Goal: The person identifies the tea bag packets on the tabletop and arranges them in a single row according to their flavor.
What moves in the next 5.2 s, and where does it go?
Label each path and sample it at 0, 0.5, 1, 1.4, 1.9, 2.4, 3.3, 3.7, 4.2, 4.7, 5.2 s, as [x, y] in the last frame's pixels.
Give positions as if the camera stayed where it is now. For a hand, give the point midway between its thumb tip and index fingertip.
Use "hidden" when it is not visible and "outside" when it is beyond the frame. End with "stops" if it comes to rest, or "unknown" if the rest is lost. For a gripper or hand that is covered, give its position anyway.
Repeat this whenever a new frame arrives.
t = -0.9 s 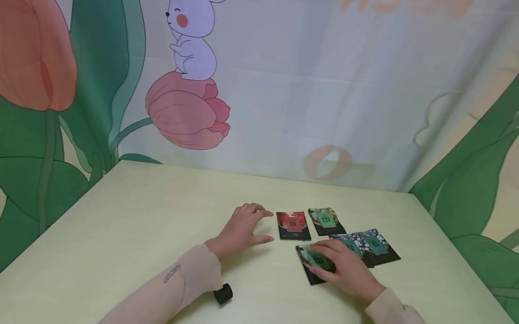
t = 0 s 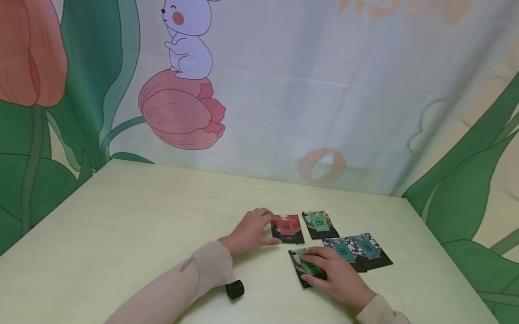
red tea bag packet: [286, 229] [287, 228] [287, 229] [285, 230] [282, 231] [278, 232] [265, 238] [259, 241] [249, 246] [238, 249] [230, 252]
left hand: [279, 226] [283, 228] [280, 231] [280, 231] [277, 233] [272, 234] [260, 239] [253, 242] [243, 247] [232, 250] [224, 254]

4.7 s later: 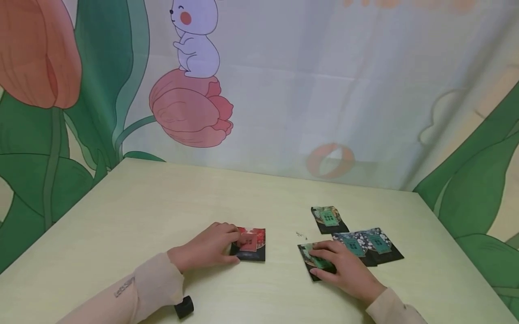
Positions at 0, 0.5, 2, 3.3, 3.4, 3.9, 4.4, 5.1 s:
light green tea bag packet: [319, 261] [320, 261] [308, 255] [288, 250] [286, 250] [279, 250] stops
right hand: [305, 253] [305, 254] [295, 249] [275, 244] [274, 244] [267, 244] [264, 245] [292, 228]

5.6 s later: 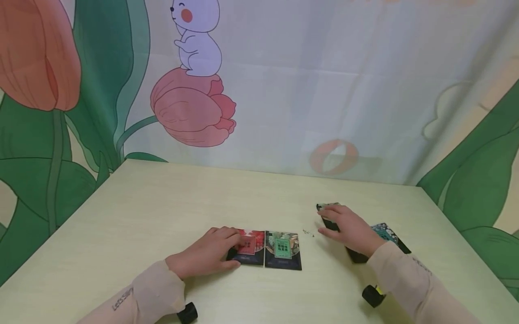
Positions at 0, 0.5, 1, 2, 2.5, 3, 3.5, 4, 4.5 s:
light green tea bag packet: [335, 217] [335, 216] [335, 216] [326, 216] [324, 219] [319, 221] [313, 223] [312, 229] [314, 234]
right hand: [315, 217] [322, 212] [323, 214] [313, 214] [311, 217] [309, 220] [303, 222] [303, 227] [304, 232]

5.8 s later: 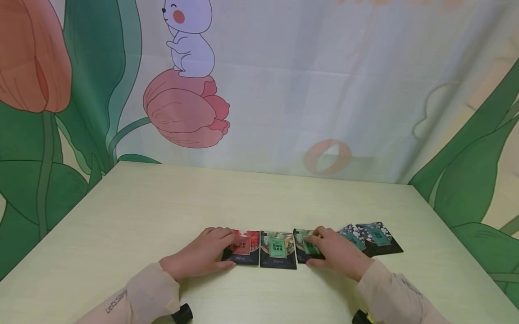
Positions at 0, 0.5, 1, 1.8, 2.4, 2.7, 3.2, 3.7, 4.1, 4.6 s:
right hand: [302, 244] [302, 248] [303, 249] [325, 239] [342, 236] [344, 238] [341, 241] [339, 240] [337, 240] [335, 241]

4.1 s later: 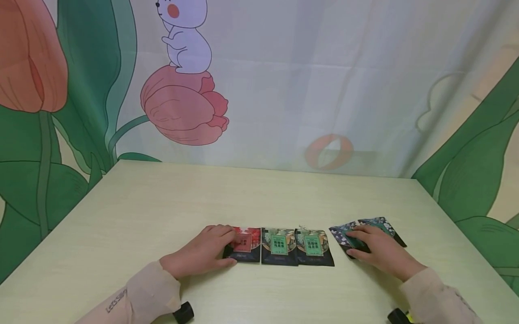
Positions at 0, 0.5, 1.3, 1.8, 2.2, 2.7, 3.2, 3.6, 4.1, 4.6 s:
right hand: [339, 237] [337, 238] [335, 241] [334, 243] [334, 243] [335, 243] [337, 237] [340, 233] [345, 228] [352, 226]

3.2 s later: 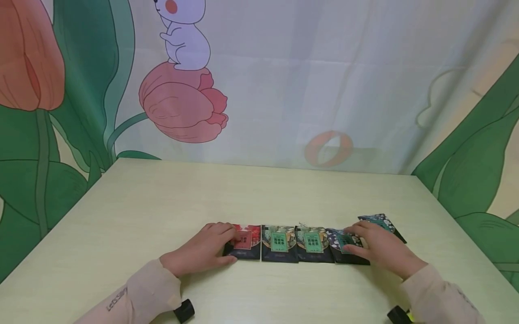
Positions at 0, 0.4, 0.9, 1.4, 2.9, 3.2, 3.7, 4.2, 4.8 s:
dark blue floral tea bag packet: [382, 229] [382, 229] [382, 229] [382, 230] [382, 230] [382, 231] [382, 234] [380, 237] [380, 241]
right hand: [337, 234] [340, 230] [346, 225] [352, 223] [361, 222] [361, 223] [361, 226] [360, 228] [359, 231]

